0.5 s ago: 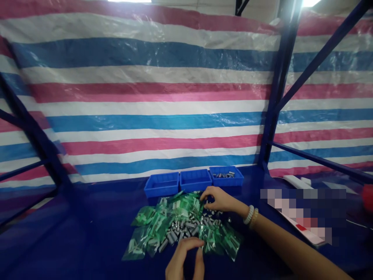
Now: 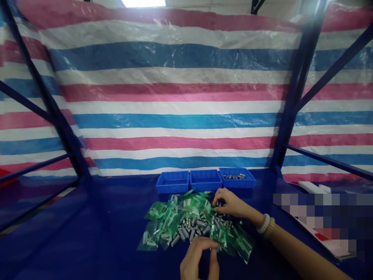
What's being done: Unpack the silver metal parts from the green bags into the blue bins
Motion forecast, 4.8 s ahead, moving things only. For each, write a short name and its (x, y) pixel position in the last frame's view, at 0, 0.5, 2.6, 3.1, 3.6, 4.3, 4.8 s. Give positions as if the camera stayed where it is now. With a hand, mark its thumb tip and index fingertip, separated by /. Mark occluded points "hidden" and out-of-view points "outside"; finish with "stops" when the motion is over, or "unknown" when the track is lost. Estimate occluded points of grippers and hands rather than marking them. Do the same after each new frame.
bunch of green plastic bags: (232, 237) (232, 237) (228, 235) (219, 247) (232, 246) hidden hidden
right hand: (215, 210)/(214, 208) (220, 196)/(219, 194) (231, 223)/(223, 225) outside/(232, 257) (249, 251)/(239, 244) (224, 216)/(223, 217) (222, 232)/(219, 228)

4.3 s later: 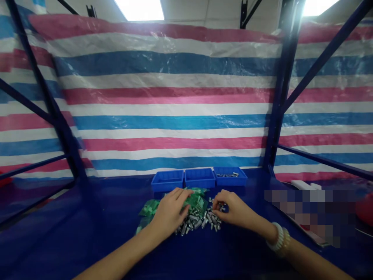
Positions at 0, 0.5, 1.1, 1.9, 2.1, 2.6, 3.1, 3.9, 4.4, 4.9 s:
small silver metal part: hidden hidden hidden (198, 212) (196, 215) (221, 169) hidden hidden hidden hidden
left hand: (185, 205)/(194, 195) (187, 201)/(193, 198) (188, 204)/(193, 203) (196, 214)/(193, 213) (194, 216)/(196, 216) (193, 212)/(198, 216) (192, 208)/(197, 212) (192, 209)/(196, 211) (200, 206)/(198, 211) (204, 201)/(211, 205)
right hand: (215, 211)/(214, 212) (213, 227)/(211, 223) (205, 225)/(204, 223) (200, 200)/(197, 213) (197, 213)/(198, 222) (220, 172)/(221, 170) (212, 224)/(217, 220) (217, 207)/(215, 206) (201, 215)/(198, 210) (206, 200)/(206, 208)

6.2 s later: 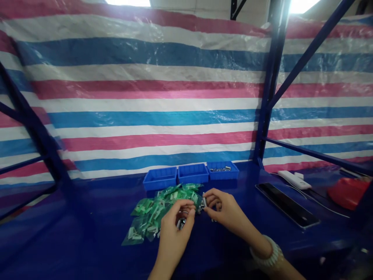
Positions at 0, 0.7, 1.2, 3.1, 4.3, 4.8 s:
small silver metal part: (205, 202) (212, 209) (215, 205) hidden hidden hidden
left hand: (196, 209)/(196, 206) (209, 209)/(204, 210) (208, 223)/(210, 211) (187, 222)/(189, 219) unknown
right hand: (205, 209)/(202, 201) (211, 213)/(206, 200) (214, 205)/(216, 203) (200, 220)/(195, 221) (220, 164)/(219, 159) (196, 217)/(187, 214)

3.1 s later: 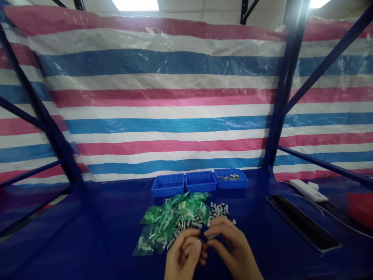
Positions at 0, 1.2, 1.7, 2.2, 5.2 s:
right hand: (211, 238)/(206, 239) (229, 175)/(229, 168) (206, 230)/(196, 226) (214, 237)/(213, 234) (205, 235)/(202, 234)

